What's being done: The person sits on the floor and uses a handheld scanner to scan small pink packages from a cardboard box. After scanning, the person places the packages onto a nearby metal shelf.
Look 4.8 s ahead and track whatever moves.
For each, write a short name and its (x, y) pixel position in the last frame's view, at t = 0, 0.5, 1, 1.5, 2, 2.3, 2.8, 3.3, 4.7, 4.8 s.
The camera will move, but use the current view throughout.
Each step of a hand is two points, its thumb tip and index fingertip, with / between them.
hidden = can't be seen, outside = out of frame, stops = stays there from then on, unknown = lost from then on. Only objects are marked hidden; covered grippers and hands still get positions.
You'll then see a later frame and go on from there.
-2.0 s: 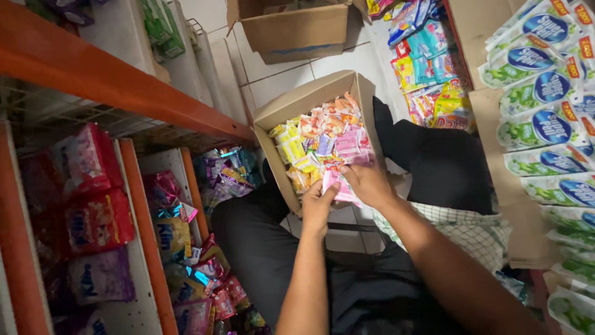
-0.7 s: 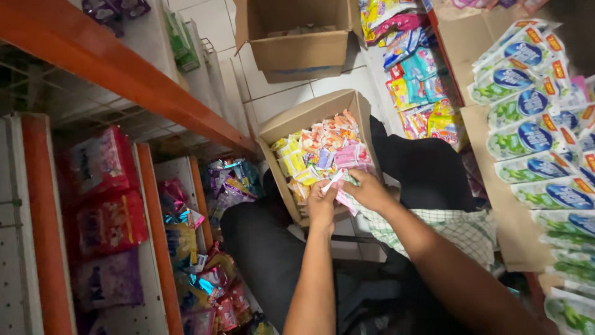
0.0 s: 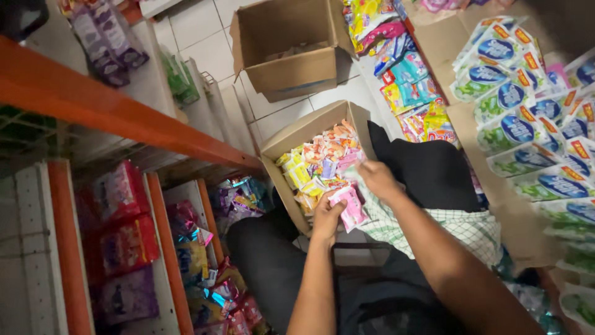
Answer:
small pink soap packet: (349, 207) (349, 206) (352, 205) (353, 202) (346, 199) (345, 201) (351, 202) (345, 205) (336, 202) (336, 203)
left hand: (345, 202)/(342, 193) (356, 208)/(355, 198) (358, 210)/(358, 203) (358, 208)/(355, 206) (344, 200)/(342, 196) (348, 202)/(347, 196) (352, 203)/(352, 200) (347, 203)/(345, 199) (332, 196)/(328, 191) (334, 196)/(330, 192)
right hand: (357, 166)/(359, 175) (339, 179)/(352, 188) (359, 162)/(358, 169) (351, 164)/(359, 179) (360, 166)/(359, 168) (346, 175)/(357, 186) (361, 159)/(369, 179) (340, 184)/(349, 193) (340, 197)/(340, 187) (341, 197)/(341, 187)

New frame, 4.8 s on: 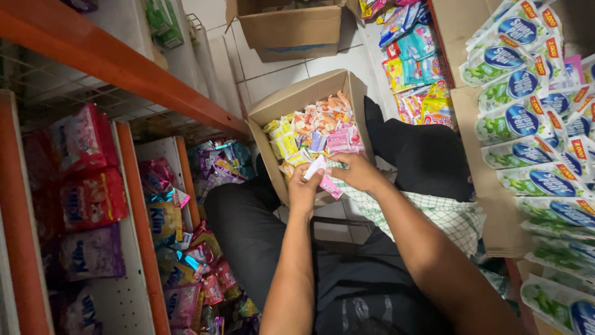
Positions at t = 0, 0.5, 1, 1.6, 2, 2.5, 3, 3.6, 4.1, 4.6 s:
small pink soap packet: (324, 178) (329, 181) (332, 186) (333, 186) (335, 174) (332, 176) (335, 176) (335, 176) (336, 169) (327, 171)
left hand: (322, 171)/(318, 166) (327, 173)/(323, 166) (333, 177)/(327, 167) (334, 178)/(328, 166) (337, 180)/(332, 169) (333, 177)/(329, 166) (340, 184)/(337, 169) (330, 175)/(331, 167) (321, 167)/(327, 164) (311, 169)/(318, 165)
right hand: (329, 172)/(330, 162) (333, 160)/(336, 157) (331, 163)/(335, 161) (332, 164)/(337, 163) (339, 151)/(341, 149) (338, 157)/(341, 153) (348, 142)/(347, 144) (343, 146)/(350, 158) (352, 139)/(353, 151) (373, 128)/(358, 141)

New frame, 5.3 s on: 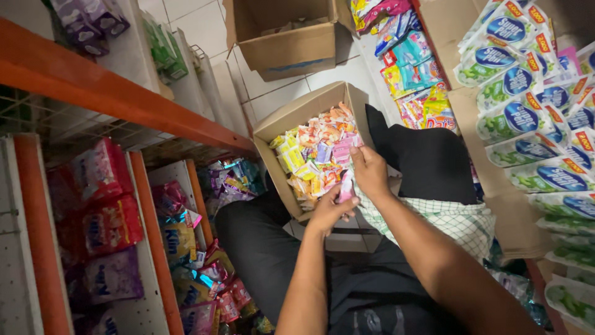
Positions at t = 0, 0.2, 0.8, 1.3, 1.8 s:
left hand: (356, 200)/(354, 190) (350, 193)/(356, 194) (351, 203)/(353, 192) (356, 215)/(363, 207) (355, 205)/(358, 196)
right hand: (354, 149)/(357, 161) (362, 143)/(364, 154) (344, 161)/(336, 156) (339, 166)/(347, 173) (359, 146)/(361, 166)

